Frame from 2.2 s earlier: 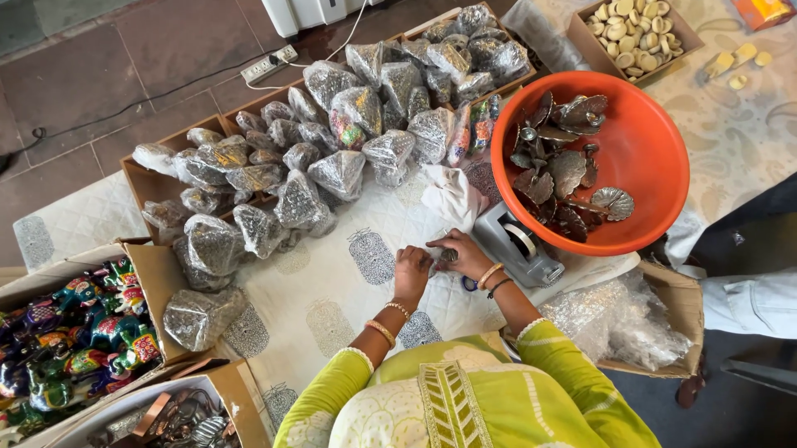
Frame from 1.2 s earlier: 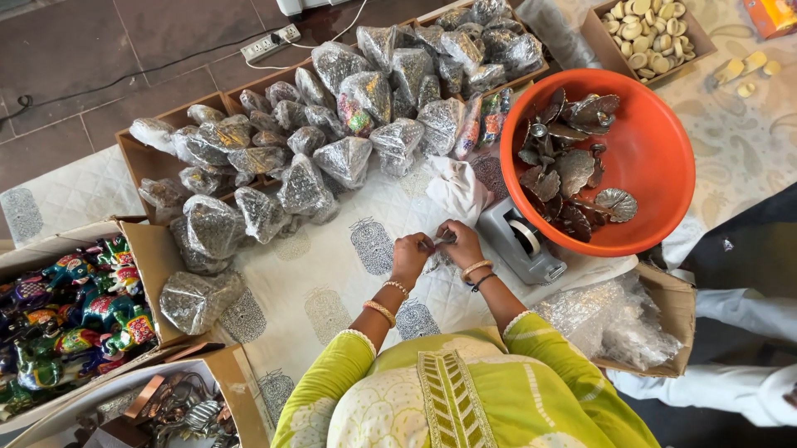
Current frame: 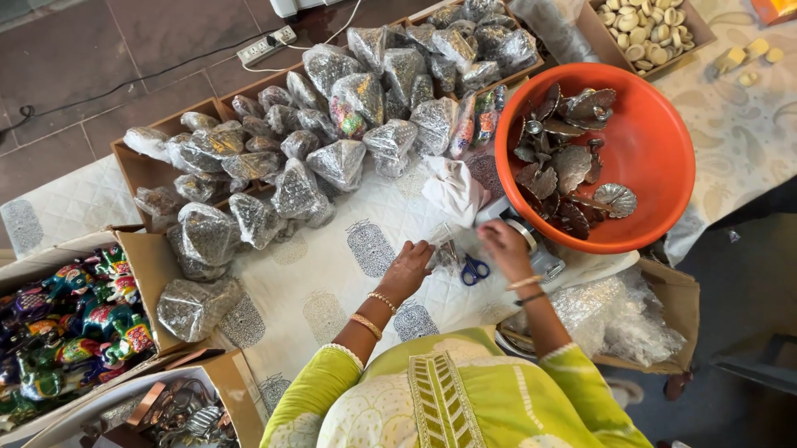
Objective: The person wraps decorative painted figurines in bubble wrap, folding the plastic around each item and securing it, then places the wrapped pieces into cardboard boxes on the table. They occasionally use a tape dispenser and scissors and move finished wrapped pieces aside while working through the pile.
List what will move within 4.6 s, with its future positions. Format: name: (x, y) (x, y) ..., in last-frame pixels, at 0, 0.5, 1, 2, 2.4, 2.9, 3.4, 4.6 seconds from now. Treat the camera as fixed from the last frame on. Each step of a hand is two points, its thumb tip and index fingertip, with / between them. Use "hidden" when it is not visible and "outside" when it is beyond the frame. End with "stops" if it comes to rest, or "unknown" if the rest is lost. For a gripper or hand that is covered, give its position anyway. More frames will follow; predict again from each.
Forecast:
right hand: (479, 232)/(479, 231) (557, 258)/(560, 255) (546, 266)/(551, 265) (550, 276)/(547, 277) (472, 283)/(472, 283) (432, 241)/(432, 238) (429, 243)/(431, 240) (436, 248)/(439, 240)

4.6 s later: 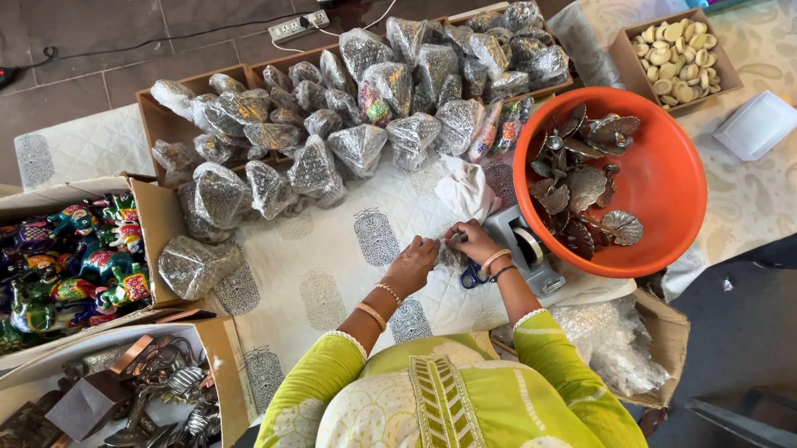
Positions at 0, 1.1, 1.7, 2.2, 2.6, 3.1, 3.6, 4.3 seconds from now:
small figurine in bubble wrap: (448, 251) (448, 253) (432, 256) (424, 259) (395, 257) (364, 243) (228, 194) (374, 220)
left hand: (428, 265)/(437, 243) (435, 274)/(448, 231) (433, 247)/(430, 253) (403, 241)/(428, 234) (360, 247)/(394, 233) (321, 234)/(356, 217) (178, 200)/(225, 169) (326, 229)/(329, 211)
right hand: (446, 244)/(449, 237) (460, 271)/(461, 254) (455, 256)/(445, 249) (446, 242)/(427, 249) (424, 237)/(407, 242) (399, 220)/(380, 226) (393, 225)/(389, 220) (381, 216)/(368, 206)

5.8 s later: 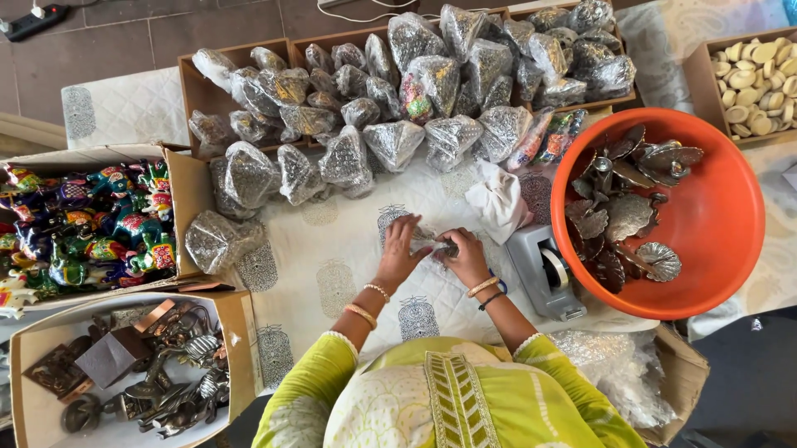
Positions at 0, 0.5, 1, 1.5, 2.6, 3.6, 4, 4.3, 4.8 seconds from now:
small figurine in bubble wrap: (432, 245) (435, 250) (437, 253) (447, 255) (445, 253) (446, 249) (444, 251) (446, 248) (452, 250)
left hand: (429, 249)/(416, 216) (430, 249)/(426, 243) (429, 244)/(430, 238) stops
right hand: (436, 255)/(440, 240) (439, 249)/(440, 241) (437, 248)/(439, 241) (447, 253)/(445, 244) (599, 307)/(596, 303) (567, 308)/(573, 304) (576, 318)/(583, 313) (564, 321)/(566, 319) (507, 325)/(509, 323)

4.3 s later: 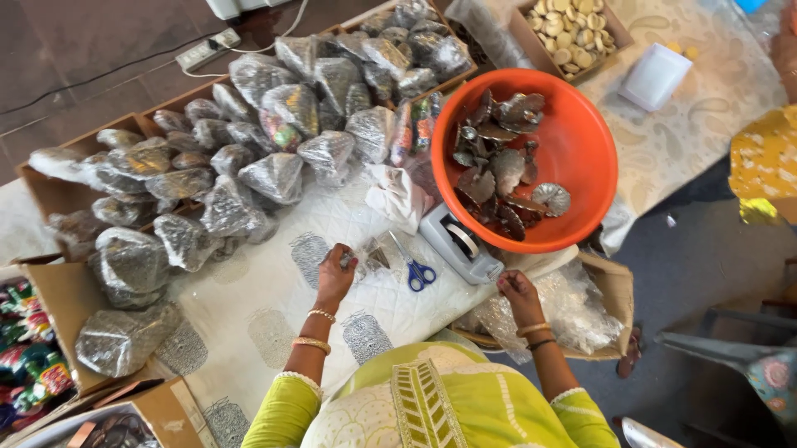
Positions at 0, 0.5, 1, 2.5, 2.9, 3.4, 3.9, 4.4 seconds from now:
left hand: (356, 259)/(349, 252) (359, 262)/(351, 254) (358, 266)/(350, 256) (361, 272)/(352, 262) (356, 267)/(351, 259) (358, 272)/(352, 263) (359, 262)/(349, 255) (373, 294)/(351, 258)
right hand: (496, 284)/(497, 281) (450, 308)/(451, 305) (364, 262)/(367, 261) (379, 268)/(368, 247) (366, 260)/(364, 249) (363, 260)/(366, 253) (375, 262)/(376, 234) (381, 251)/(375, 243)

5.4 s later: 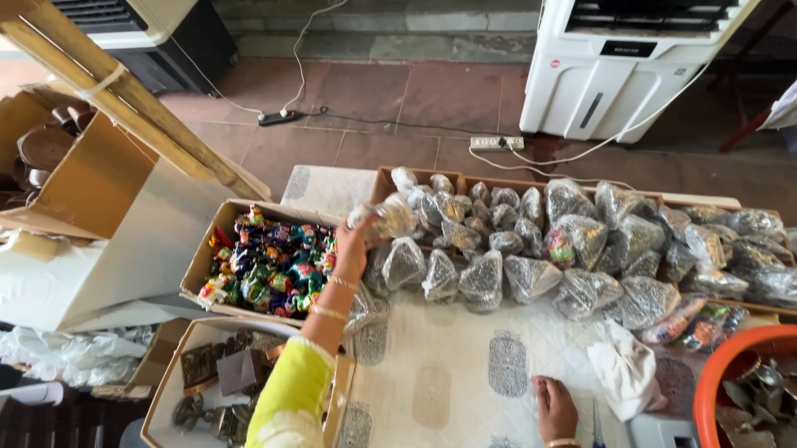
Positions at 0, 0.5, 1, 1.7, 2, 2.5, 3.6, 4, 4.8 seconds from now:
small figurine in bubble wrap: (386, 220) (369, 184) (377, 193) (384, 204) hidden hidden hidden (397, 192) (397, 192)
left hand: (374, 217)/(371, 210) (367, 169)/(358, 169) (374, 174)/(363, 180) (379, 184)/(371, 191) (386, 193)/(373, 190) (397, 189)/(409, 177) (401, 178)/(408, 176) (401, 176)/(409, 164) (494, 411)/(501, 383)
right hand: (540, 383)/(536, 379) (528, 389)/(529, 385) (526, 390)/(528, 391) (531, 394)/(533, 396) (531, 397)/(532, 400) (529, 398)/(530, 399) (533, 398)/(535, 396) (534, 397)/(535, 394) (534, 376)/(540, 373)

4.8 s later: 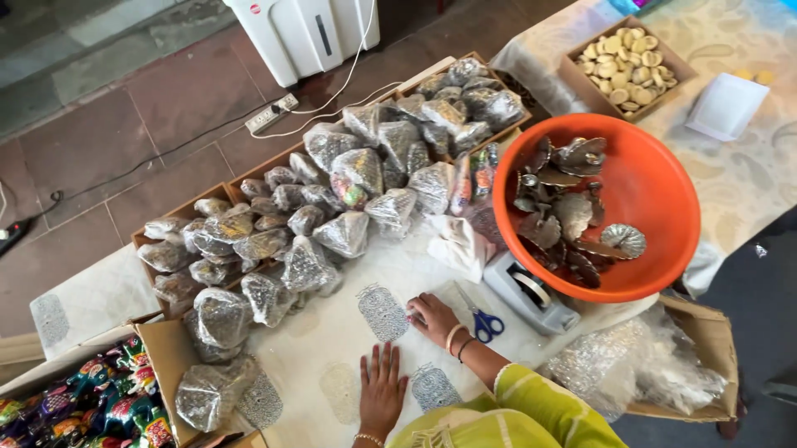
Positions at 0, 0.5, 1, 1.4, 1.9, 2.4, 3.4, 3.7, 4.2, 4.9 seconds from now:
crumpled bubble wrap sheets: (635, 365) (635, 365) (628, 348) (625, 341) (611, 349) (613, 350) (636, 339) (640, 357) (631, 347) (615, 341)
left hand: (403, 370)/(393, 345) (420, 371)/(408, 341) (410, 366)/(397, 336) (406, 362)/(393, 333) (403, 366)/(392, 337) (400, 369)/(390, 339) (580, 355)/(608, 342) (560, 367)/(581, 353) (569, 354)/(577, 338) (579, 332)/(582, 319)
right hand: (412, 316)/(415, 309) (484, 339)/(477, 324) (639, 357)/(650, 353) (557, 345)/(575, 322) (637, 371)/(673, 350) (673, 368)/(683, 363) (612, 347)/(607, 346) (637, 348)/(681, 335) (698, 368)/(681, 356) (624, 351)/(614, 339)

